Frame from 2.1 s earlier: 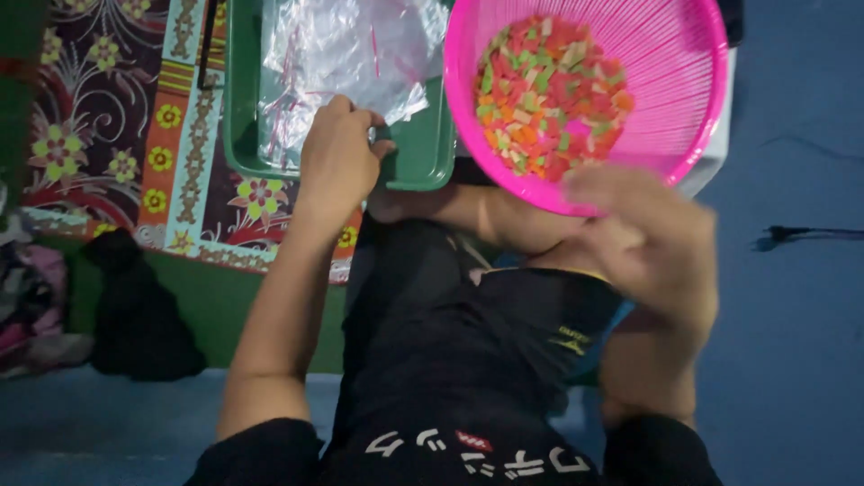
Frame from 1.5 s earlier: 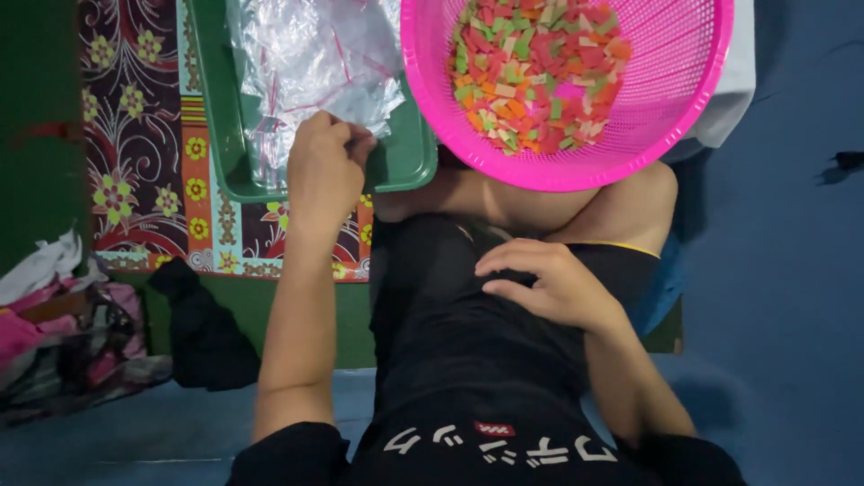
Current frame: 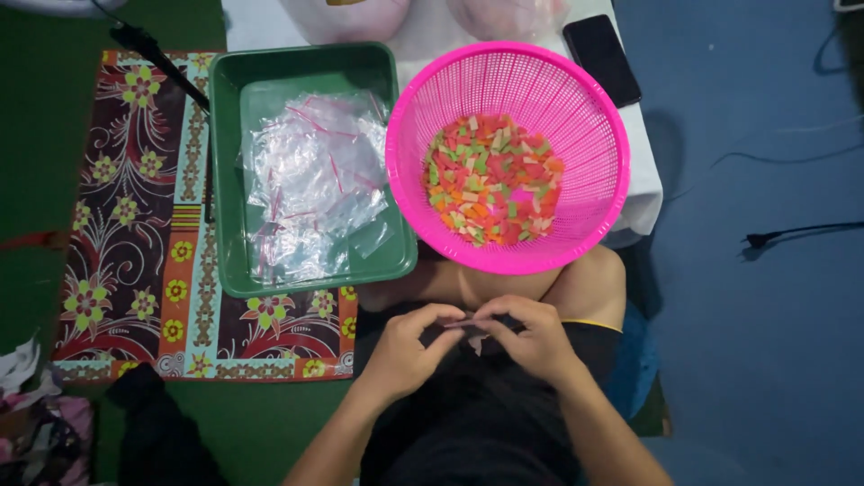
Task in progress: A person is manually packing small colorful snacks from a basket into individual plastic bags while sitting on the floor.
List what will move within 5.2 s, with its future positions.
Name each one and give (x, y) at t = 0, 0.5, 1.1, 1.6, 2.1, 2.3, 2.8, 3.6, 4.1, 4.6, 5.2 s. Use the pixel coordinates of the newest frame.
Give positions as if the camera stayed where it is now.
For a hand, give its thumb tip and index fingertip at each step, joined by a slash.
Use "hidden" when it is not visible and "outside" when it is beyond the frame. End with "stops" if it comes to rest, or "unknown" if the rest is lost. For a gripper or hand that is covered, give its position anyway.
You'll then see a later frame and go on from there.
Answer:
small clear zip bag: (460, 325) (465, 321) (470, 321) (475, 324) (454, 291) (431, 256) (425, 213) (466, 198) (465, 200) (462, 201) (454, 189)
left hand: (457, 337)/(461, 318) (458, 326)/(460, 319) (464, 327)/(462, 324) (465, 340)/(469, 334) (448, 303)/(448, 298) (430, 267)/(426, 267) (426, 229)/(421, 223) (460, 203)/(449, 174) (457, 204)/(447, 177) (453, 202)/(447, 178) (452, 193)/(443, 178)
right hand: (482, 326)/(480, 314) (466, 328)/(481, 317) (472, 322)/(477, 313) (487, 331)/(490, 326) (514, 231)/(515, 219) (511, 225)/(516, 202) (509, 200)/(503, 184) (478, 189)/(470, 170) (478, 188)/(467, 166) (478, 209)/(477, 174) (502, 215)/(489, 176)

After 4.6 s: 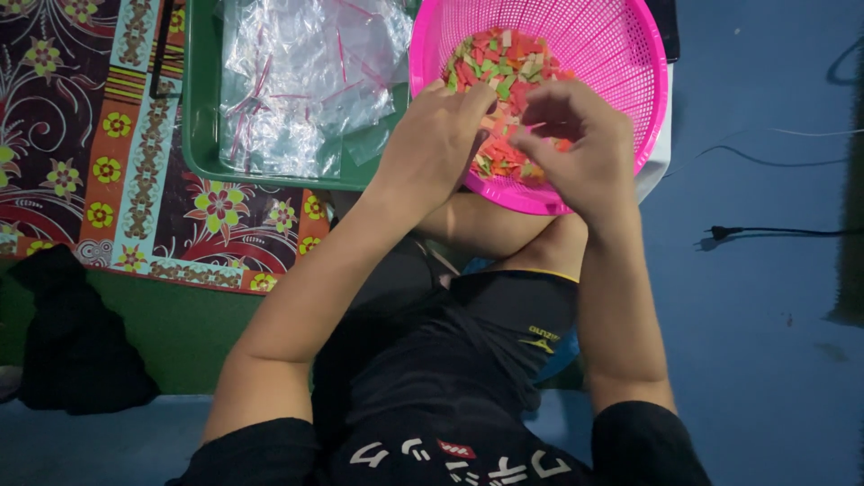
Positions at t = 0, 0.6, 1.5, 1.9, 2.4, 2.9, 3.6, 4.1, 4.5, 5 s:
small clear zip bag: (498, 127) (497, 109) (495, 125) (499, 126) (499, 139) (507, 149) hidden hidden hidden hidden
small clear zip bag: hidden hidden hidden hidden hidden hidden hidden hidden (350, 145) (393, 168)
left hand: (487, 126)/(489, 96) (492, 114)/(490, 93) (485, 128)/(488, 103) (487, 129)/(485, 111) (490, 140)/(501, 130) (507, 153)/(494, 152) (371, 143)/(364, 101) (364, 148)/(360, 139) (367, 143)/(354, 137) (393, 169)/(358, 184)
right hand: (512, 140)/(527, 98) (522, 158)/(520, 111) (541, 108)/(544, 95) (505, 143)/(522, 100) (504, 143)/(506, 127) (512, 155)/(514, 149) (814, 245)/(817, 250) (593, 150)/(620, 103) (505, 274)/(501, 269) (455, 277)/(468, 216)

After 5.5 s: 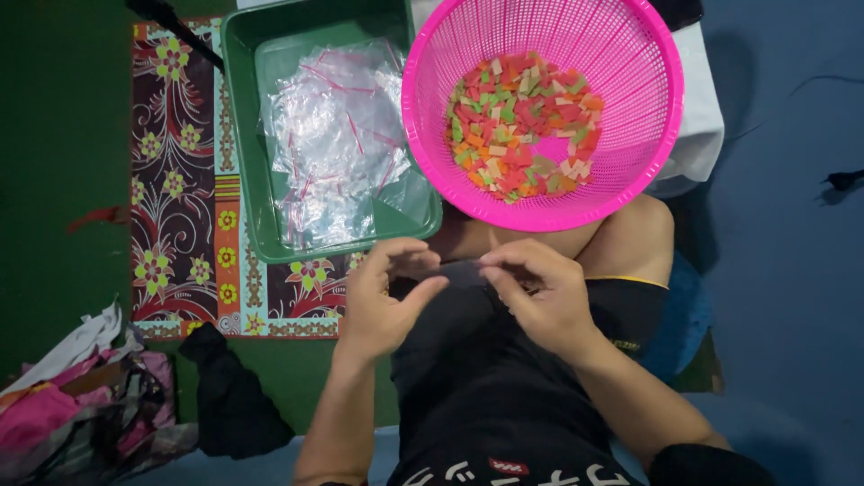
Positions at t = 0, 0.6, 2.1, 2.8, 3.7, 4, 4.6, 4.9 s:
small clear zip bag: (456, 274) (465, 281) (464, 266) (454, 279) (461, 164) (484, 162) stops
left hand: (446, 279)/(425, 247) (457, 290)/(458, 276) (464, 293)/(464, 287) (447, 281)/(443, 275) (460, 162)/(456, 155) (474, 156)/(467, 135) stops
right hand: (482, 270)/(480, 259) (473, 284)/(470, 261) (479, 273)/(475, 272) (527, 193)/(527, 155) (545, 134)/(543, 116) (542, 121)/(542, 99) (502, 144)/(505, 130) (508, 148)/(501, 132)

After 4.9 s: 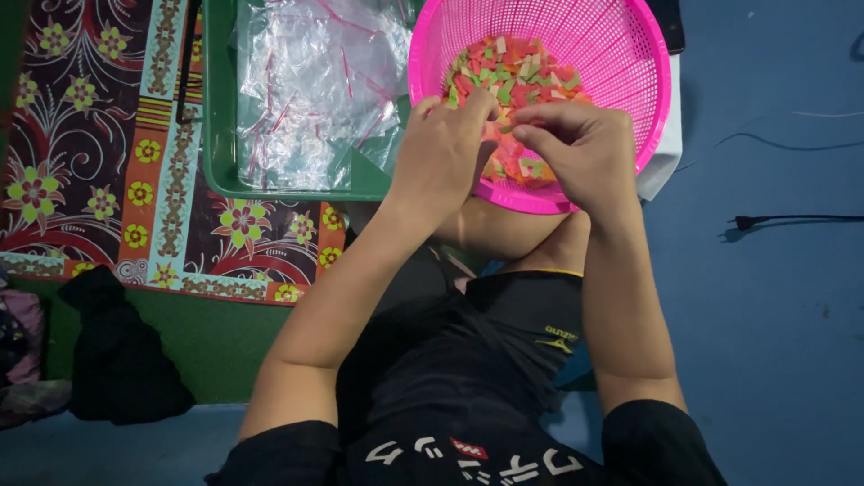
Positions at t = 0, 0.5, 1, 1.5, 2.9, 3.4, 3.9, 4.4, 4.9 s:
small clear zip bag: hidden hidden hidden hidden hidden (339, 162) (336, 178) (446, 253) (473, 264)
left hand: (490, 131)/(492, 112) (497, 134)/(490, 112) (497, 132)/(506, 116) (494, 139)/(498, 133) (354, 175)/(343, 154) (348, 144)/(350, 144) (302, 161)/(307, 160) (418, 235)/(421, 230) (440, 254)/(436, 226)
right hand: (524, 130)/(521, 113) (520, 136)/(519, 112) (503, 163)/(523, 111) (518, 148)/(520, 129) (600, 112)/(618, 82) unknown

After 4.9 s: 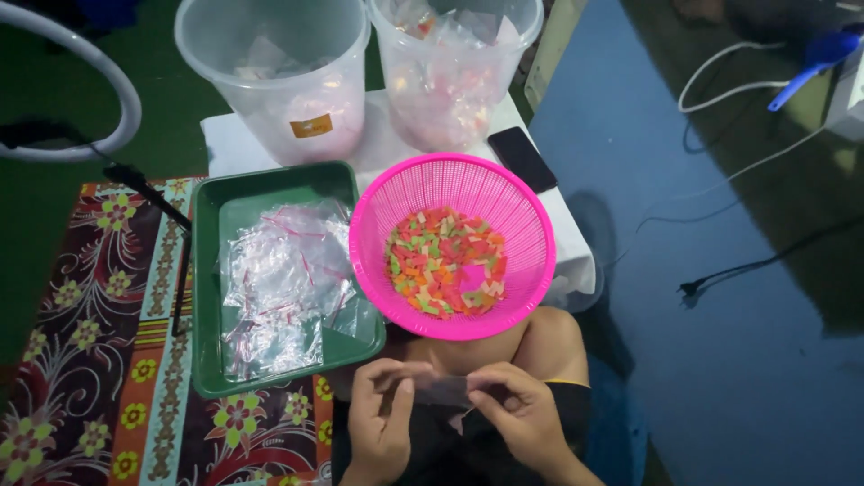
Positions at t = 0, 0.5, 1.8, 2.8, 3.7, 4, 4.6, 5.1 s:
small clear zip bag: (443, 390) (460, 388) (461, 392) (383, 298) (407, 272) (403, 276) (405, 276) (411, 280)
left hand: (410, 389)/(401, 365) (458, 423)/(458, 391) (447, 408)/(451, 397) (387, 311)/(382, 303) (406, 286)/(403, 275) stops
right hand: (476, 399)/(471, 385) (482, 394)/(482, 367) (469, 400)/(470, 398) (447, 294)/(445, 271) (422, 259)/(418, 241) (431, 256)/(423, 245) (451, 273)/(446, 266) (439, 268)/(424, 249)

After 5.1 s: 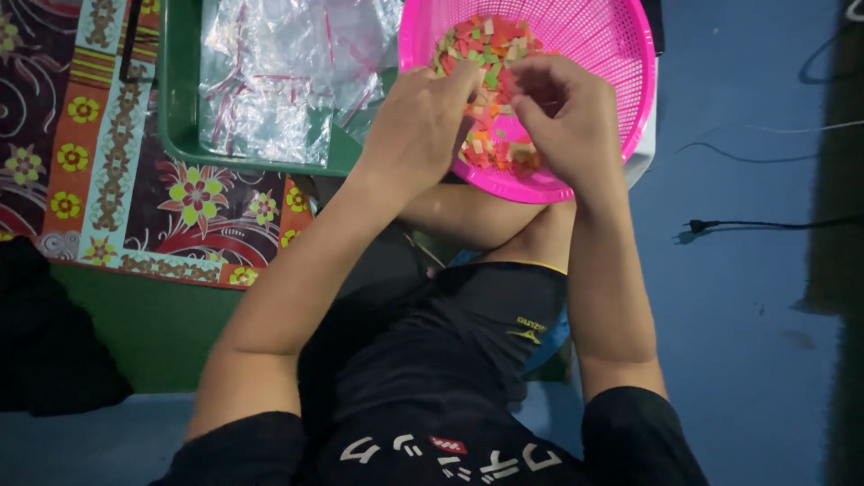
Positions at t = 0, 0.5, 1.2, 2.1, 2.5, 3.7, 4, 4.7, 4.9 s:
small clear zip bag: (482, 108) (472, 105) (475, 107) (489, 129) (520, 111) (507, 163) (512, 148) hidden hidden
left hand: (470, 112)/(473, 89) (465, 115)/(464, 94) (462, 108)/(468, 81) (487, 126)/(491, 118) (513, 107)/(519, 82) (491, 110)/(484, 138) (489, 102)/(485, 116) (397, 157)/(398, 142) (376, 164)/(375, 141)
right hand: (514, 107)/(510, 73) (516, 140)/(510, 129) (492, 123)/(506, 87) (503, 133)/(504, 119) (553, 84)/(552, 80) (534, 195)/(538, 195) (545, 177)/(548, 175) (804, 129)/(786, 151) outside

